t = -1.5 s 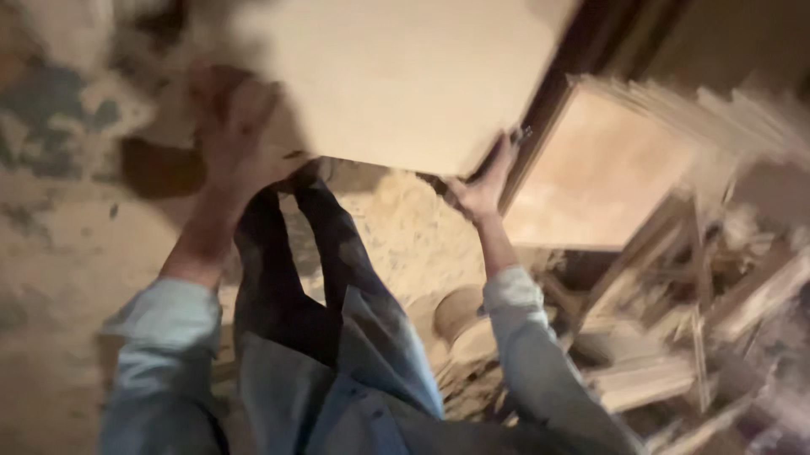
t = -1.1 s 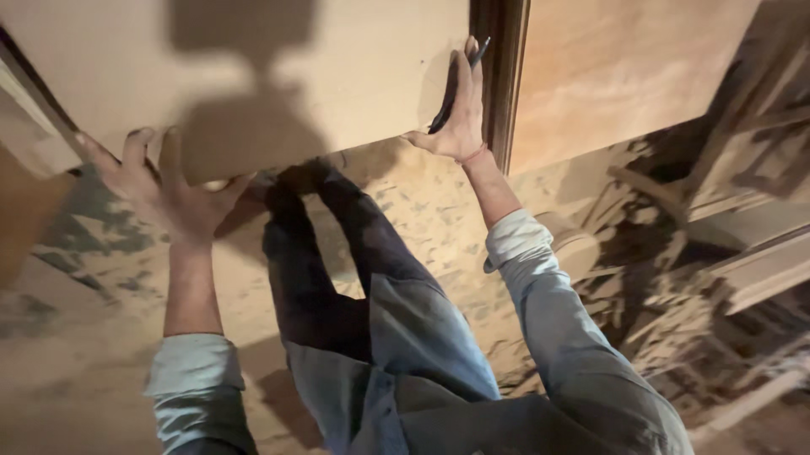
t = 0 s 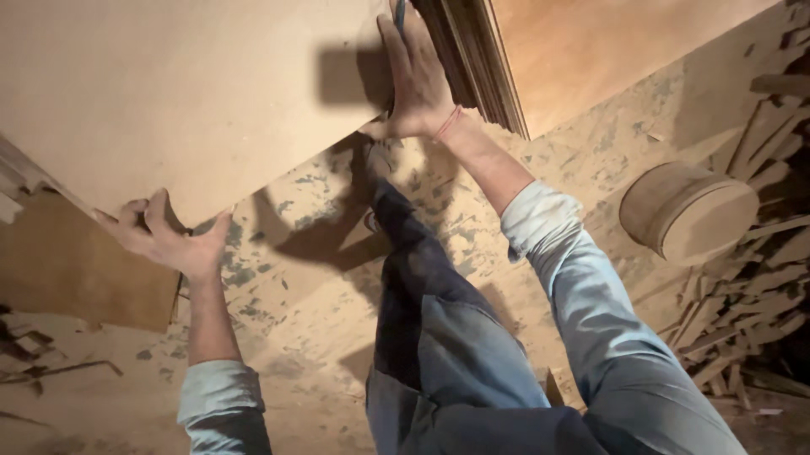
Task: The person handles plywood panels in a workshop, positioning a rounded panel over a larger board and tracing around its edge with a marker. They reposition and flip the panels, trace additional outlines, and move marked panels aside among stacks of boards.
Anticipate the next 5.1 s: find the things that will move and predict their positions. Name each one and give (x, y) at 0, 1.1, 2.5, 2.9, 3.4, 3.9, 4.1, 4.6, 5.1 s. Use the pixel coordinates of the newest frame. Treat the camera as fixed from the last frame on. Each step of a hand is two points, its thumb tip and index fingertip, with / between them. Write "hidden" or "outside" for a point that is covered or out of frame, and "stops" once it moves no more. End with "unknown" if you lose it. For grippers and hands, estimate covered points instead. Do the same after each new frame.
rounded pale template panel: (177, 63) (204, 98) (260, 24) outside outside outside stops
dark marker pen: (400, 15) (420, 5) (398, 67) (397, 62) (398, 57) (234, 214) (234, 204) (282, 209) (191, 209)
left hand: (224, 204)/(166, 194) (242, 207)/(183, 192) (288, 160)/(260, 152) (323, 142)/(285, 139) (298, 64)/(215, 24) (236, 78)/(191, 77) (235, 159)/(200, 132) (250, 137)/(210, 109) (241, 71)/(201, 85)
right hand: (363, 129)/(389, 15) (376, 120)/(408, 13) (380, 101)/(375, 64) (388, 99)/(374, 54) (345, 73)/(350, 23) (197, 215)/(184, 201) (208, 202)/(190, 196) (263, 206)/(249, 200) (186, 214)/(174, 210)

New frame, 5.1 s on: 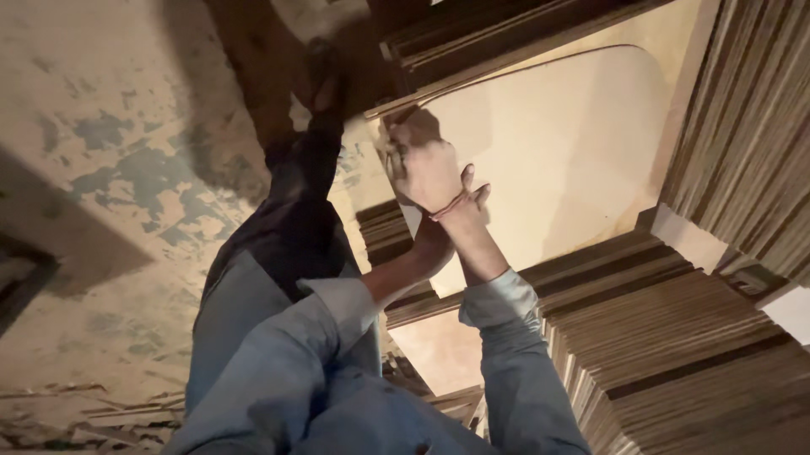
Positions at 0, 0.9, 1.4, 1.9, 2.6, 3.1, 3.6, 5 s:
rounded pale template panel: (538, 162) (538, 162) (538, 162) (538, 162) (538, 162) (538, 162) (538, 162) (410, 299)
dark marker pen: (396, 158) (652, 58) (639, 163) (630, 234) (484, 291) (413, 287) (403, 281) (346, 376)
left hand: (476, 214)/(472, 177) (454, 236)/(479, 191) (444, 239)/(466, 186) (433, 235)/(461, 175) (425, 204)/(452, 142) (431, 218)/(467, 154) (426, 202)/(458, 144) (359, 239)/(344, 230)
right hand: (389, 146)/(392, 133) (614, 61)/(614, 52) unknown

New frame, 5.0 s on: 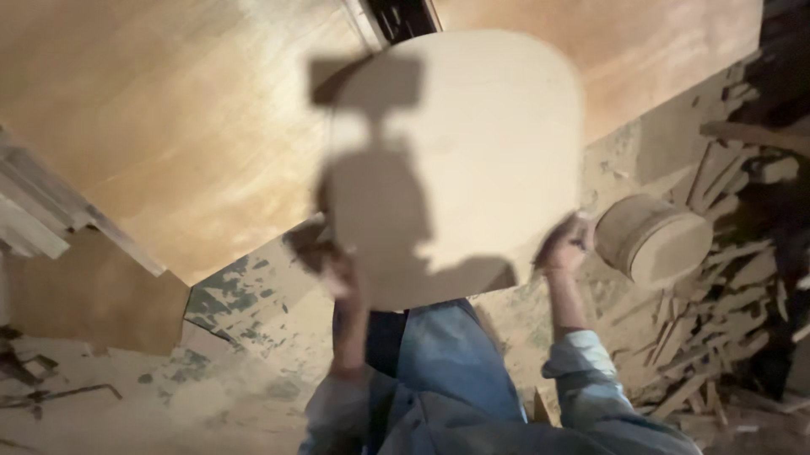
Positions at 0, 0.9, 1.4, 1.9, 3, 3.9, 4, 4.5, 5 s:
rounded pale template panel: (456, 167) (574, 91) (574, 91) (574, 91) (574, 91) (563, 93) (552, 99) (395, 163) (253, 149)
dark marker pen: (576, 243) hidden hidden hidden hidden hidden hidden hidden (431, 148)
rectangular plywood sheet: (190, 107) (233, 97) (264, 104) (273, 233) (139, 309) stops
left hand: (349, 245)/(349, 251) (199, 240)/(152, 249) (209, 300)/(182, 302) (274, 381)/(276, 378) (269, 306)/(272, 299) (467, 179)/(467, 172) (464, 194)/(460, 190) (331, 298)/(325, 289) (205, 281)/(156, 290)
right hand: (578, 208)/(567, 216) (388, 140)/(408, 107) (397, 197)/(415, 179) (341, 241)/(348, 247) (304, 272)/(313, 254) (569, 226)/(561, 227) (594, 217)/(584, 215) (522, 200)/(518, 200) (399, 137)/(416, 112)

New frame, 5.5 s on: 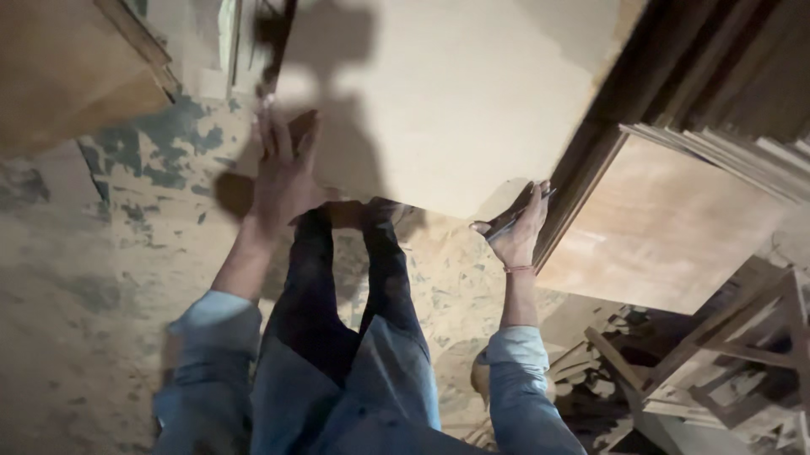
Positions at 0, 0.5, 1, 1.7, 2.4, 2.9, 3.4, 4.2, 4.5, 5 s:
rounded pale template panel: (437, 76) (458, 62) (462, 70) (459, 72) (440, 120) (426, 113) (451, 80) (447, 64) (421, 81) (425, 107)
dark marker pen: (516, 217) (528, 210) (521, 206) (524, 201) (511, 212) (511, 203) (505, 201) (508, 194) (497, 197) (504, 199)
left hand: (348, 190)/(316, 114) (362, 192)/(348, 122) (356, 175)/(346, 115) (362, 170)/(355, 115) (357, 176)/(342, 118) (339, 168)/(336, 118) (336, 169)/(325, 117) (337, 167)/(328, 115) (341, 168)/(327, 120) (331, 169)/(328, 127)
right hand: (469, 226)/(541, 187) (485, 216)/(553, 177) (484, 211)/(548, 172) (484, 202)/(552, 164) (473, 204)/(540, 171) (467, 205)/(530, 169) (464, 206)/(519, 168) (468, 194)/(521, 163) (474, 189)/(515, 162) (466, 201)/(518, 169)

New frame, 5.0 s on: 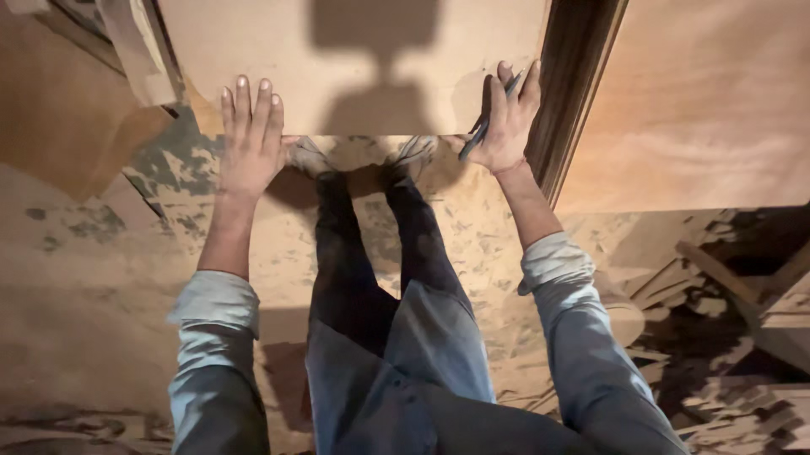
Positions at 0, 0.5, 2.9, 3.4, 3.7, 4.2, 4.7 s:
rounded pale template panel: (361, 38) (361, 6) outside stops
dark marker pen: (487, 120) (502, 179) outside outside outside outside (547, 117)
left hand: (298, 140)/(275, 96) (435, 67)/(379, 10) (395, 41)/outside (409, 59)/outside (447, 78)/outside (435, 92)/(364, 0) (428, 90)/outside
right hand: (443, 134)/(497, 77) (485, 145)/(526, 99) outside unknown

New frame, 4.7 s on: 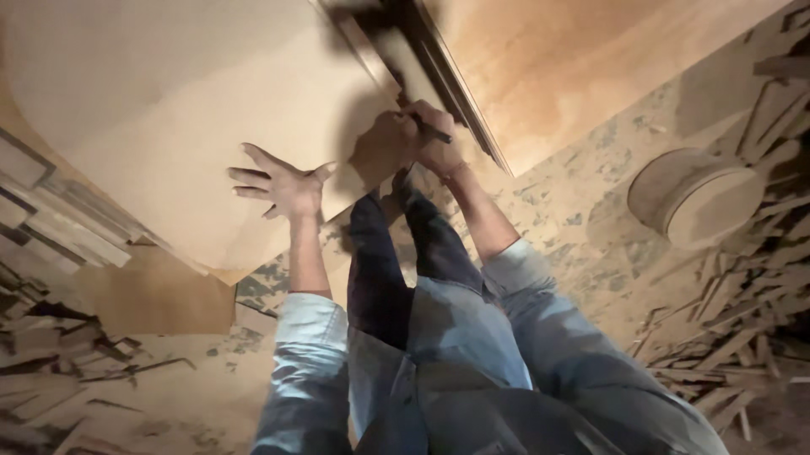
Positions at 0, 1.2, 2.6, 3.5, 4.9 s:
rounded pale template panel: (202, 107) (202, 107) (346, 215) (541, 58) (541, 58)
dark marker pen: (428, 129) (381, 229) (502, 226) (509, 151) hidden
rectangular plywood sheet: (202, 107) (202, 107) (202, 107) (202, 107) (179, 313)
left hand: (336, 164)/(239, 148) (333, 164)/(236, 145) (282, 289)/(285, 290) (286, 226)/(250, 237) (243, 401)/(253, 403)
right hand: (403, 115)/(402, 108) (371, 208)/(372, 200) (485, 201)/(480, 213) (494, 134)/(517, 109) (236, 291)/(245, 282)

